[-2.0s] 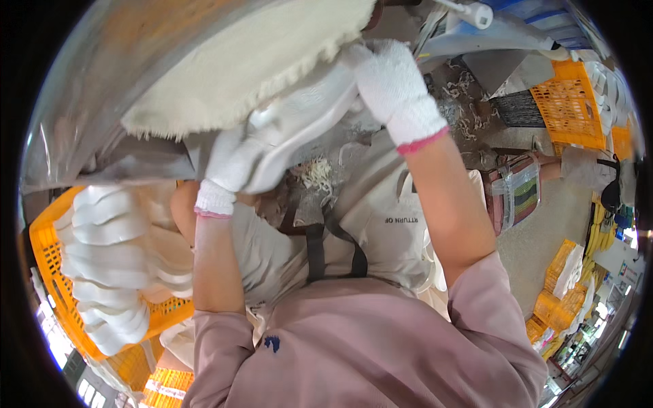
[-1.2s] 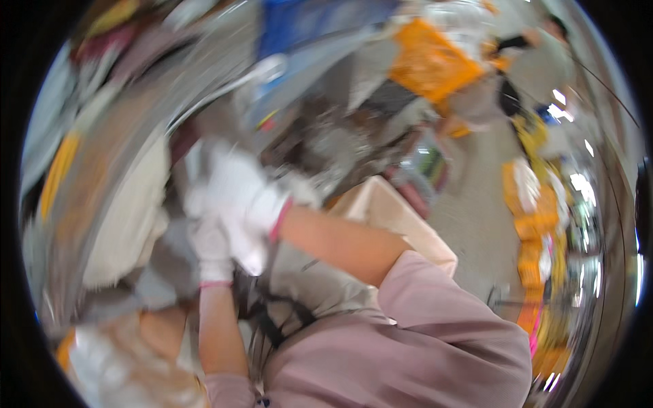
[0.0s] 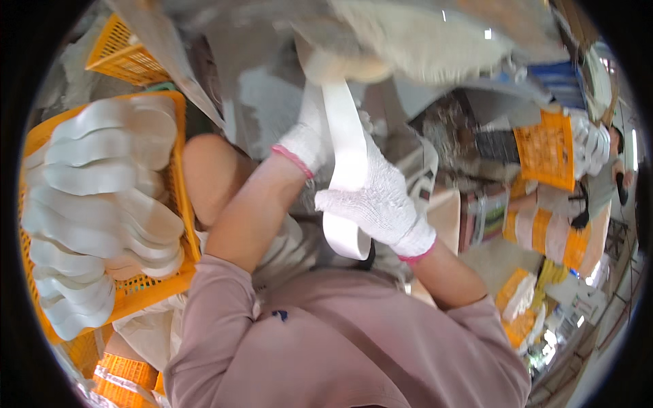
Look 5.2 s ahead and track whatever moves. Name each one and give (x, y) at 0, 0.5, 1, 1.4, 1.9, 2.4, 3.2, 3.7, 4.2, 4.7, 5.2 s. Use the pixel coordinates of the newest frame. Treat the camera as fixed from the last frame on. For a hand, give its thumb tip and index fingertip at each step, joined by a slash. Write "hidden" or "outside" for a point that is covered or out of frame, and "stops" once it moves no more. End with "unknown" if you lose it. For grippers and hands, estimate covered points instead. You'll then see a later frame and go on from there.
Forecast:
white shoe sole: (347, 158) (347, 123) (340, 87) (343, 110) (371, 137) hidden hidden hidden hidden hidden hidden
white shoe sole: hidden hidden hidden hidden hidden (81, 134) (108, 152) (139, 177) (164, 244) (397, 168) (369, 80)
white shoe sole: hidden hidden hidden hidden hidden (81, 154) (102, 159) (130, 176) (142, 178) stops
left hand: (321, 58)/(360, 72) (304, 64)/(342, 68) (311, 80)/(328, 75) (286, 61)/(331, 55) (318, 74)/(342, 77) (104, 158)/(81, 168) (163, 170)/(160, 151) (153, 194)/(119, 177) (196, 254)/(188, 227) (379, 124)/(384, 123) (328, 65)/(318, 57)
right hand: (328, 160)/(340, 133) (330, 162)/(351, 123) (311, 107)/(343, 89) (350, 166)/(364, 157) (386, 185)/(387, 153) (432, 243)/(431, 234) (427, 197)/(429, 186) (294, 229)/(283, 202) (180, 166)/(172, 154) (434, 227)/(441, 194) (425, 86)/(425, 81)

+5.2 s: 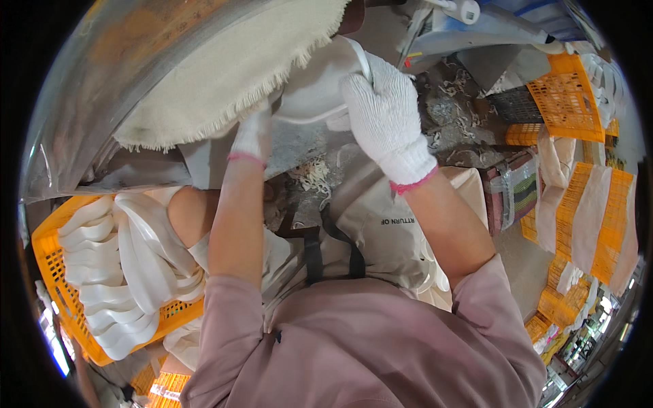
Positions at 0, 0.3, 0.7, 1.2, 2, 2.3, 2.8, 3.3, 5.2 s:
white shoe sole: (311, 90) (304, 138) (381, 82) (355, 102) (277, 121) (271, 113) (315, 184) (293, 157) (312, 171)
left hand: (279, 85)/(274, 78) (286, 137)/(292, 131) (338, 64)/(346, 60) (330, 83)/(336, 79) (274, 114)/(266, 102) (277, 118)/(269, 105) (270, 87)/(296, 85) (243, 106)/(290, 93) (258, 119)/(274, 100)
right hand: (343, 82)/(346, 75) (329, 72)/(336, 65) (381, 96)/(401, 56) (358, 111)/(339, 83) (252, 149)/(258, 142) (254, 136)/(257, 128) (272, 193)/(274, 150) (277, 199)/(286, 161) (346, 209)/(339, 185)

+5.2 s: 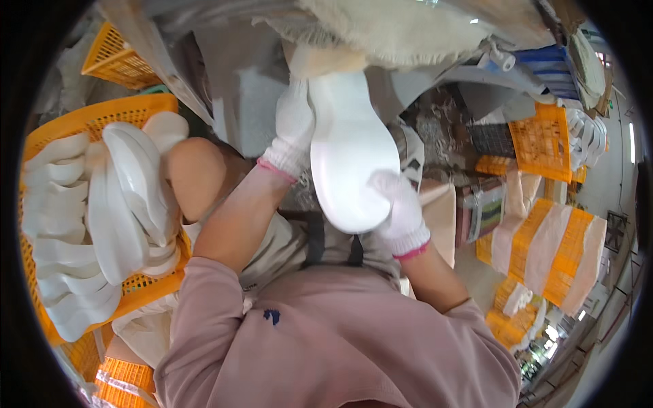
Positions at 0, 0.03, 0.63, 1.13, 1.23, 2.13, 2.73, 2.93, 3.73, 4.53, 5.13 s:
white shoe sole: (350, 148) (348, 142) (352, 165) (364, 151) (422, 169) hidden hidden hidden hidden hidden hidden
white shoe sole: (138, 178) (138, 178) (138, 178) (138, 178) (138, 178) (145, 233) (359, 248) (355, 156) (325, 103) (344, 129) (335, 104)
left hand: (312, 84)/(326, 74) (308, 83)/(322, 71) (309, 107)/(311, 95) (337, 124)/(336, 117) (333, 154)/(327, 139) (179, 302)/(139, 284) (347, 270)/(343, 220) (361, 144)/(359, 139) (314, 108)/(307, 90) (360, 100)/(347, 99) (301, 56)/(327, 55)
right hand: (378, 188)/(367, 167) (377, 190)/(361, 168) (375, 214)/(358, 188) (391, 200)/(386, 182) (421, 220)/(418, 208) (203, 310)/(166, 260) (390, 206)/(356, 216) (418, 201)/(399, 190) (389, 71)/(392, 60) (395, 63)/(402, 59) (340, 140)/(340, 118)

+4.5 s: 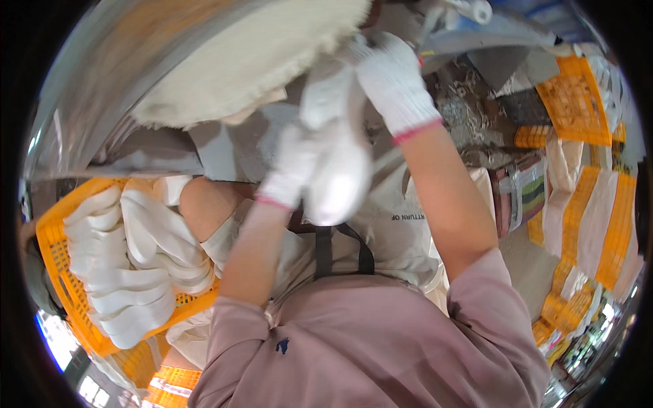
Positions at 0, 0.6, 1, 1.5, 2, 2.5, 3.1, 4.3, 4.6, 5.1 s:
white shoe sole: (335, 138) (313, 118) (309, 104) (334, 165) (312, 117) (314, 120) (369, 166) hidden hidden hidden
white shoe sole: (163, 226) (163, 226) (163, 226) (163, 226) (163, 226) (163, 226) (163, 226) (310, 273) (352, 227) (410, 132)
white shoe sole: hidden hidden hidden hidden hidden hidden hidden (148, 266) (160, 225) (157, 215)
left hand: (333, 108)/(327, 107) (258, 84)/(285, 72) (303, 98)/(304, 92) (280, 78)/(303, 77) (252, 90)/(283, 72) (265, 95)/(304, 86) (270, 111)/(304, 92) (143, 253)/(134, 251) (142, 197)/(119, 203) (364, 89)/(367, 81)
right hand: (348, 59)/(365, 49) (306, 161)/(300, 139) (289, 130)/(286, 117) (283, 175)/(283, 129) (280, 161)/(289, 127) (299, 176)/(307, 148) (369, 220)/(369, 194) (291, 274)/(280, 227) (422, 215)/(414, 191) (422, 186)/(436, 157)

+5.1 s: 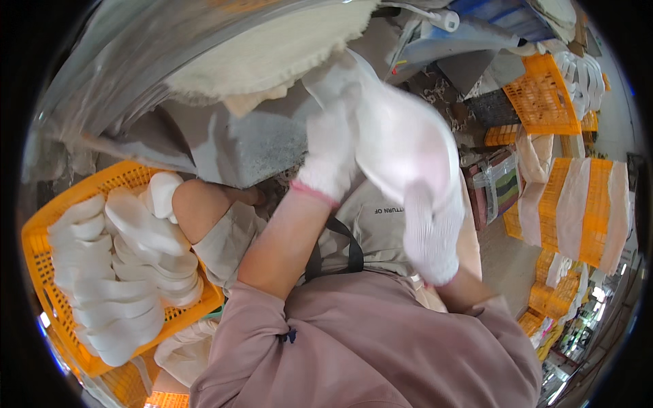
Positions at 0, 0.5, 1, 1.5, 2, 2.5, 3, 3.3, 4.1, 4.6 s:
white shoe sole: (388, 133) (294, 109) (364, 79) (341, 128) (298, 122) (340, 164) (319, 154) (306, 128) (333, 143) (420, 159)
left hand: (348, 93)/(349, 87) (259, 126)/(248, 119) (328, 67)/(333, 65) (324, 94)/(323, 91) (268, 96)/(281, 81) (273, 96)/(302, 92) (255, 107)/(301, 104) (265, 95)/(287, 85) (255, 111)/(299, 97) (224, 168)/(222, 168)
right hand: (406, 171)/(415, 147) (340, 72)/(345, 69) (362, 92)/(384, 75) (338, 101)/(344, 72) (295, 156)/(289, 129) (280, 157)/(276, 132) (288, 198)/(298, 156) (273, 160)/(289, 126) (323, 193)/(327, 171) (432, 218)/(433, 204)

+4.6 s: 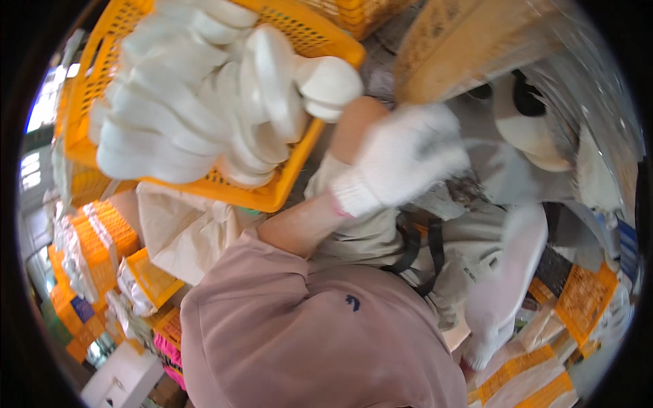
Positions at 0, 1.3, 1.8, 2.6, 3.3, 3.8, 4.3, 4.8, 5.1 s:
white shoe sole: (278, 82) (488, 133) (530, 189) (520, 169) (487, 143) (461, 187) (479, 145) (471, 164) (482, 177)
left hand: (434, 136)/(429, 133) (472, 123)/(468, 110) (529, 153)/(524, 154) (527, 166)/(524, 172) (504, 126)/(511, 138) (491, 122)/(508, 157) (495, 118)/(510, 125) (471, 115)/(498, 143) (498, 120)/(521, 145)
right hand: (476, 305)/(485, 296) (551, 180)/(544, 181) (548, 205)/(567, 201) (517, 225)/(524, 205) (492, 163)/(502, 155) (462, 217)/(488, 194) (483, 176)/(509, 162) (470, 200)/(491, 186) (476, 221)/(493, 202)

